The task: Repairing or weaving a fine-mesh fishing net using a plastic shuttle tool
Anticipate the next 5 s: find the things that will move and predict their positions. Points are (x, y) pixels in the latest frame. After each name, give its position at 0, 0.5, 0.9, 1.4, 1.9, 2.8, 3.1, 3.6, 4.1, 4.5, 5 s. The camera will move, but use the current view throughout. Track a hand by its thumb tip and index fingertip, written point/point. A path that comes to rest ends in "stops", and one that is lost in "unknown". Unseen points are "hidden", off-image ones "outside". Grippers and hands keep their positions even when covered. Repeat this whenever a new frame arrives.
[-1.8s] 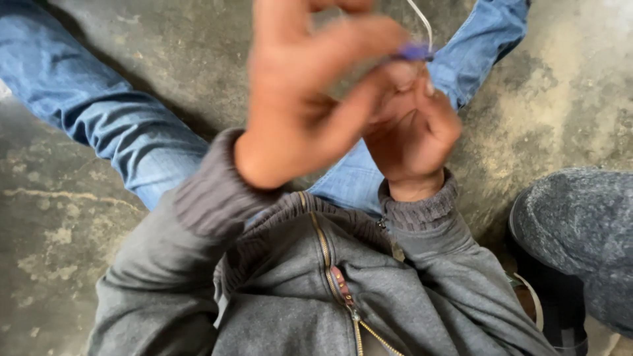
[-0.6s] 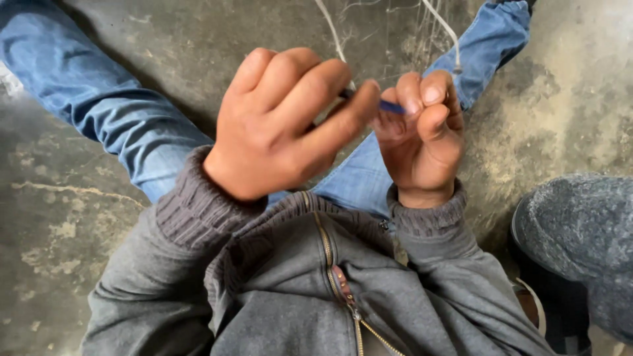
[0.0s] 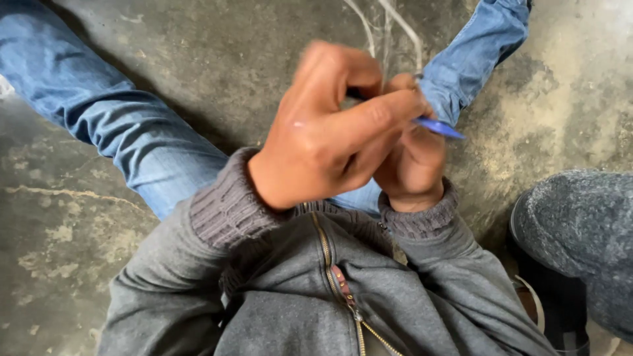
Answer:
blue plastic netting shuttle: (427, 123) (350, 252) (375, 144) (362, 131) (369, 116) (388, 67) (416, 123) (348, 218) (376, 175) (372, 157) (376, 152)
fine-mesh fishing net with white edge cord: (396, 42) (407, 52) (421, 50) (413, 53) (405, 53) (433, 45) (445, 41) (464, 42) (432, 48) (420, 61) (422, 60)
left hand: (404, 105)/(417, 97) (320, 249)/(351, 246) (367, 153)/(377, 146) (352, 141)/(366, 125) (373, 126)/(363, 87) (366, 65)/(377, 45) (394, 127)/(412, 98) (363, 250)/(376, 257) (348, 169)/(377, 149) (357, 159)/(351, 148) (380, 160)/(383, 124)
right hand: (410, 119)/(405, 117) (429, 108)/(437, 96) (429, 111)/(448, 107) (421, 135)/(441, 133) (417, 129)/(432, 132) (455, 127)/(466, 128) (441, 132)/(456, 127) (457, 108)/(483, 118) (442, 122)/(483, 96) (427, 135)/(443, 129) (422, 144)/(448, 145)

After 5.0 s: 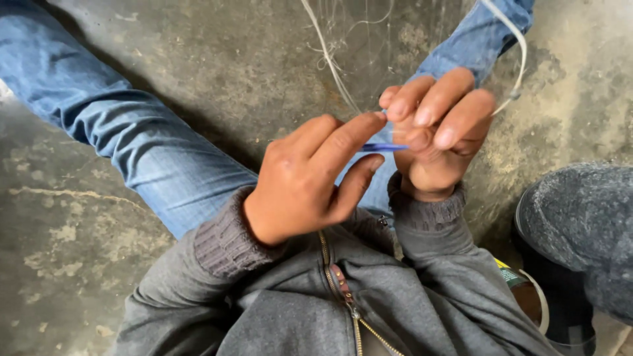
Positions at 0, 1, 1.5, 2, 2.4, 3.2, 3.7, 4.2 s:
blue plastic netting shuttle: (371, 147) (306, 234) (347, 310) (45, 308) (361, 133) (395, 197) (289, 139) (344, 180)
fine-mesh fishing net with white edge cord: (415, 51) (417, 52) (415, 52) (411, 43) (421, 49) (406, 50) (413, 50) (389, 47)
left hand: (375, 156)/(377, 119) (312, 213)/(337, 193) (341, 246)/(341, 230) (154, 342)/(188, 327) (347, 136)/(363, 99) (387, 187)/(406, 162) (292, 160)/(306, 141) (336, 179)/(361, 158)
right hand: (416, 138)/(444, 140) (430, 141)/(446, 126) (426, 125)/(438, 116) (429, 102)/(435, 98) (441, 128)/(451, 120) (425, 130)/(439, 119) (433, 102)/(449, 108) (410, 89)/(422, 83)

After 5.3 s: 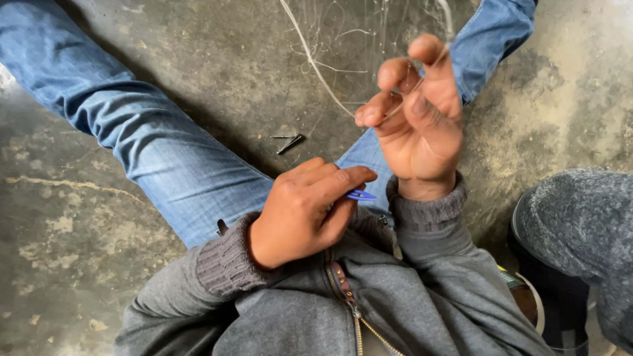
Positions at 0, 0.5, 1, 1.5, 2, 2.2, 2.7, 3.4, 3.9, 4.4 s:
blue plastic netting shuttle: (354, 196) (355, 199) (362, 205) (367, 228) (338, 121) (339, 114) (345, 121) (388, 118) outside (329, 188)
fine-mesh fishing net with white edge cord: (376, 51) (370, 57) (380, 56) (375, 39) (341, 19) (349, 14) (366, 11) (365, 28) (370, 34) (369, 59)
left hand: (348, 193)/(374, 177) (343, 196)/(374, 182) (349, 201)/(377, 187) (363, 218)/(384, 198) (315, 100)/(321, 78) (314, 92)/(316, 86) (323, 98)/(330, 80) (364, 111)/(371, 90) outside (316, 215)/(325, 203)
right hand: (413, 99)/(416, 56) (407, 117)/(413, 87) (423, 128)/(423, 101) (383, 133)/(396, 124) (390, 93)/(382, 102) (388, 93)/(379, 100) (409, 82)/(398, 91) (367, 110)/(369, 106) (387, 104)/(388, 91) (371, 166)/(387, 138)

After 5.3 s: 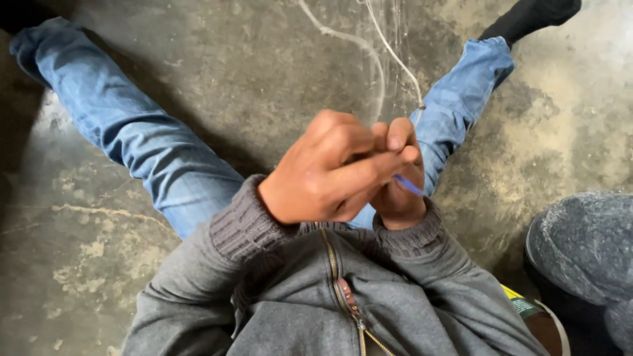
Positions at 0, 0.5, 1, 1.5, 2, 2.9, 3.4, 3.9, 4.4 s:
blue plastic netting shuttle: (401, 181) (297, 281) (318, 246) (344, 273) (374, 305) (419, 327) stops
fine-mesh fishing net with white edge cord: (388, 64) (373, 64) (384, 71) (400, 51) (381, 61) (368, 39) (395, 45) (394, 49) (398, 51)
metal nail clipper: (303, 170) (303, 170) (303, 170) (303, 170) (303, 170) (303, 170) (330, 161) (376, 146) (379, 147)
left hand: (386, 173)/(405, 158) (321, 273)/(337, 271) (325, 253)/(336, 252) (105, 341)/(117, 311) (378, 323)/(397, 306) (319, 172)/(326, 173) (299, 168)/(296, 162) (370, 149)/(386, 152) (372, 144)/(393, 149)
right hand: (394, 146)/(385, 145) (400, 133)/(398, 132) (418, 129)/(424, 119) (417, 143)/(428, 117) (444, 146)/(409, 129) (372, 137)/(404, 124) (391, 121)/(426, 121) (396, 116)/(427, 121) (401, 113)/(430, 119)

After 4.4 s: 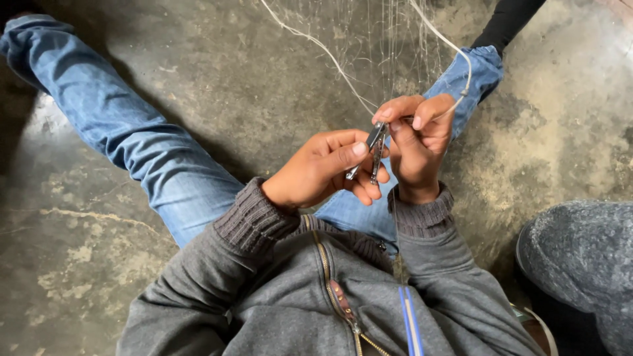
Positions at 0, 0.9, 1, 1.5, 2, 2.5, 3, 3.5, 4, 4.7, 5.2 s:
fine-mesh fishing net with white edge cord: (391, 57) (342, 44) (319, 51) (216, 43) (200, 25) outside outside outside outside outside outside
metal nail clipper: (372, 150) (293, 134) (282, 140) (85, 215) (82, 192) (51, 137) (21, 106) hidden hidden hidden hidden
left hand: (365, 147)/(386, 153) (301, 138)/(313, 137) (292, 130)/(301, 140) (41, 213)/(66, 220) (14, 164)/(37, 175) outside/(2, 106) outside (10, 82)/(47, 102) (256, 280)/(249, 266) (335, 79)/(344, 74) (263, 54)/(292, 64)
right hand: (394, 118)/(422, 124) (390, 134)/(382, 126) (375, 116)/(361, 119) (469, 1)/(456, 2) outside/(403, 8) outside (395, 11)/(393, 18) (398, 30)/(398, 20) (390, 36)/(390, 26) (353, 80)/(363, 80) (380, 71)/(384, 68)

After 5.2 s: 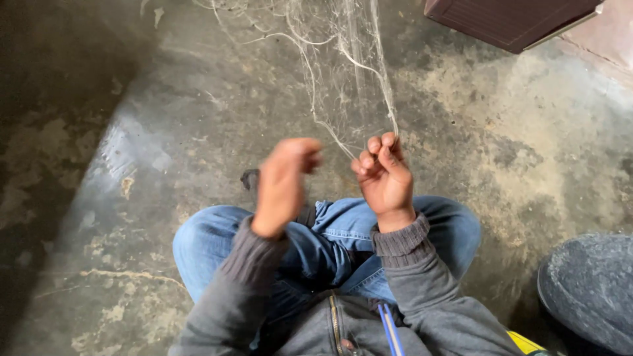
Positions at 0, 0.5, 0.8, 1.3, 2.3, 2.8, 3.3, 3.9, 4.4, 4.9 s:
fine-mesh fishing net with white edge cord: (336, 64) (312, 62) (279, 69) (260, 64) (250, 53) (261, 55) (265, 47) (286, 39) (301, 55) (312, 58)
metal nail clipper: hidden hidden hidden hidden hidden (342, 147) (344, 148) (394, 166) (374, 174) (374, 178)
left hand: (290, 147)/(313, 150) (212, 132)/(232, 149) (239, 136)/(255, 145) (254, 140)/(266, 150) (253, 142)/(266, 148) (273, 145)/(286, 149) (279, 161)/(310, 148) (231, 152)/(249, 152) (278, 135)/(269, 129) (314, 146)/(316, 158)
right hand: (384, 148)/(387, 145) (426, 123)/(429, 123) (403, 121)/(400, 115) (327, 283)/(319, 286) (329, 274)/(332, 276) (354, 118)/(318, 120) (360, 123)/(328, 125) (374, 151)/(365, 142) (359, 162)/(353, 164) (357, 162)/(354, 167)

